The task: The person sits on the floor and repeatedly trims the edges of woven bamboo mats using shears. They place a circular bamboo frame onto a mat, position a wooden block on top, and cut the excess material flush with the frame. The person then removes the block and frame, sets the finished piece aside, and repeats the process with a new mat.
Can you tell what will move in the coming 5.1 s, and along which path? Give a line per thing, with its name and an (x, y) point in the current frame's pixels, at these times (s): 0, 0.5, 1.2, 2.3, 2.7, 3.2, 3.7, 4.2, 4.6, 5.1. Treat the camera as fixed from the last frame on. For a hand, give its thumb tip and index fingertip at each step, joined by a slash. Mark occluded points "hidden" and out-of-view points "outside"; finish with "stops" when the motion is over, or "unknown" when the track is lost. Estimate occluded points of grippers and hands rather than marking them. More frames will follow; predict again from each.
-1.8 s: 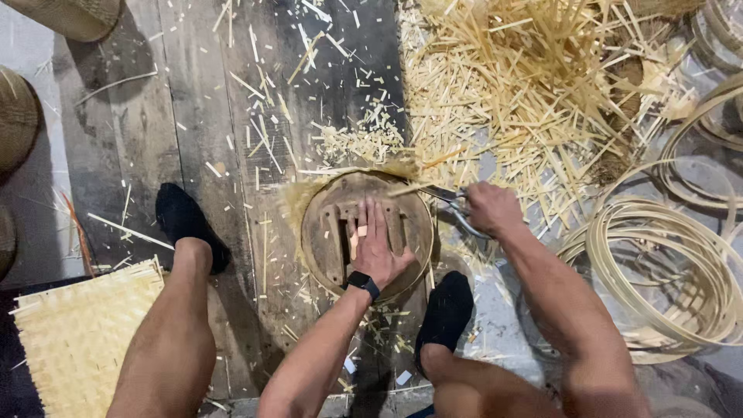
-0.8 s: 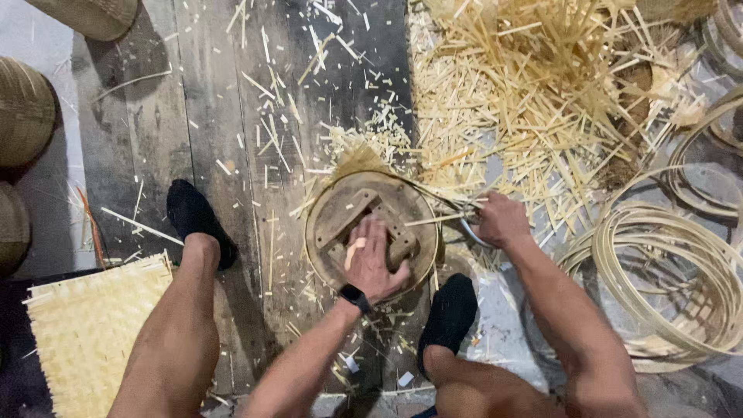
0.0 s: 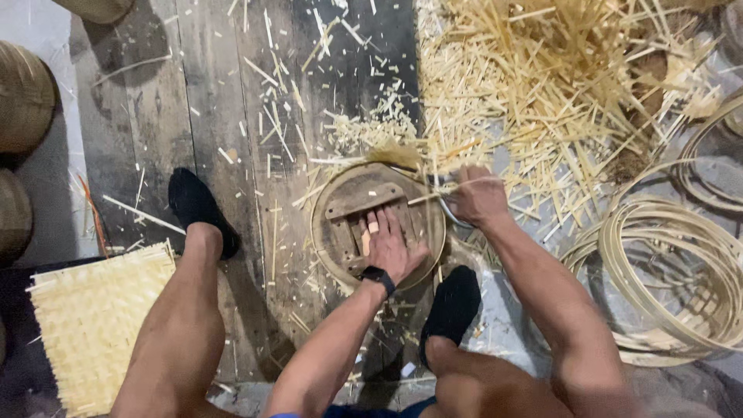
metal shears: (439, 189) (446, 192) (455, 193) (507, 169) stops
round wooden block: (377, 226) (381, 228) (373, 230) (385, 238) (389, 237) (375, 232) (380, 230) (388, 213) (386, 218) (416, 200)
round woven bamboo tray: (377, 226) (381, 228) (373, 230) (382, 239) (385, 239) (374, 233) (380, 229) (389, 212) (389, 215) (415, 171)
left hand: (425, 245)/(387, 206) (417, 264)/(394, 212) (377, 284)/(393, 232) (398, 178)/(393, 172) (405, 174)/(397, 171) (324, 197)/(316, 200) (321, 241)/(312, 257) (365, 265)/(359, 271) (356, 256)/(355, 263) (374, 231)/(359, 210)
right hand: (453, 195)/(466, 182) (453, 195)/(465, 180) (468, 206)/(483, 192) (437, 219)/(439, 219) (441, 218)/(444, 220) (434, 246)/(437, 248) (437, 243)/(439, 247) (446, 240)/(448, 243) (445, 238)/(451, 233) (417, 209)/(423, 207)

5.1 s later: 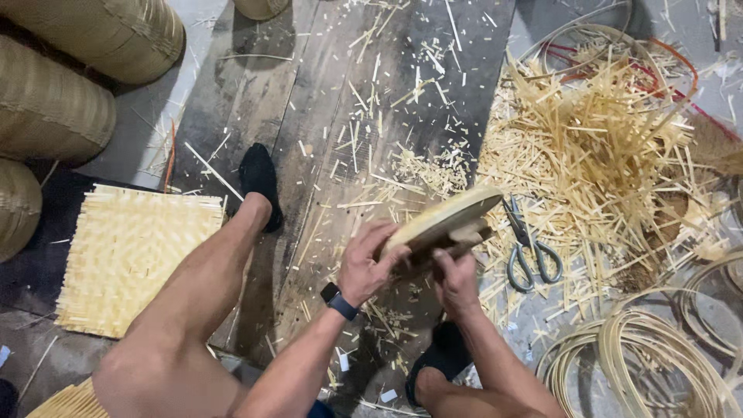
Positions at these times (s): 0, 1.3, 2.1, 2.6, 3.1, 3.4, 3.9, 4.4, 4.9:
round wooden block: (443, 238) (430, 249) (396, 238) (396, 238) (396, 238) (396, 238) (396, 238) hidden hidden
round woven bamboo tray: (439, 217) (404, 49) stops
square woven bamboo mat: (141, 264) (141, 264) (66, 224) (400, 239) (401, 235) (397, 229) (426, 235) (394, 236) (392, 241)
left hand: (405, 250)/(397, 228) (243, 209)/(228, 193) (93, 241)/(90, 242) (367, 305)/(385, 288) (336, 228)/(327, 225) (337, 226)/(326, 220) (376, 272)/(377, 266) (336, 233)/(322, 223) (332, 230)/(311, 215)
right hand: (436, 248)/(440, 249) (478, 269)/(461, 258) (437, 305)/(429, 311) (463, 265)/(456, 262) (456, 261)/(475, 254) (389, 268)/(397, 238) (391, 268)/(398, 237) (400, 273)/(408, 245) (619, 401)/(639, 404)

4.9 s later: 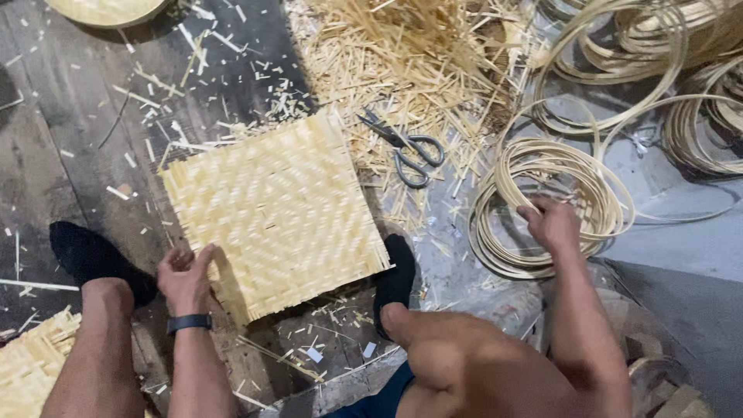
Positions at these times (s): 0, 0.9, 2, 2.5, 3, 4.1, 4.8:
thin bamboo hoop: (563, 188) (487, 122) (298, 214) (284, 197) (279, 203) (284, 205) (279, 211)
left hand: (210, 247)/(179, 248) (221, 199)/(226, 188) (185, 217)/(201, 241) (178, 232)/(199, 245) (213, 238)/(203, 232) (223, 240)/(211, 236) (216, 245)/(195, 239)
right hand: (518, 208)/(531, 200) (522, 238)/(523, 226) (363, 118)/(370, 148) (362, 127)/(356, 147) (343, 176)/(339, 160) (343, 174)/(346, 168) (320, 204)/(327, 179)

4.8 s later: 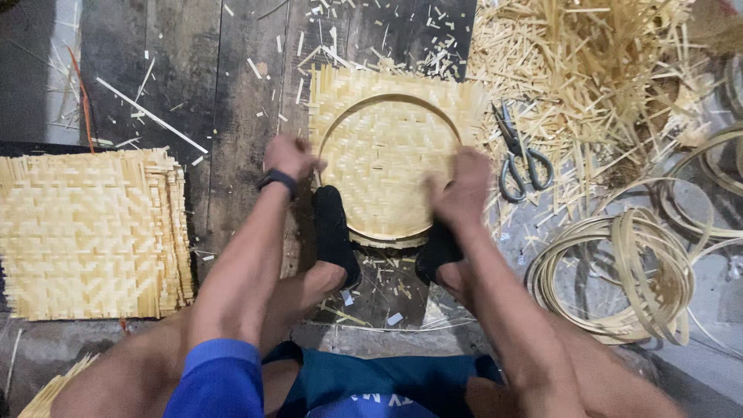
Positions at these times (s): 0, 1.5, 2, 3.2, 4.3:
square woven bamboo mat: (392, 157) (396, 171) (388, 184) (381, 180) (394, 176)
thin bamboo hoop: (390, 167) (401, 169) (393, 188) (385, 184) (396, 180)
left hand: (319, 166)/(304, 151) (399, 90)/(391, 99) (397, 104)/(385, 110) (324, 131)/(326, 137) (327, 151)/(328, 156)
right hand: (432, 182)/(453, 163) (421, 93)/(426, 113) (454, 123)/(446, 139) (344, 107)/(387, 108) (330, 137)/(370, 127)

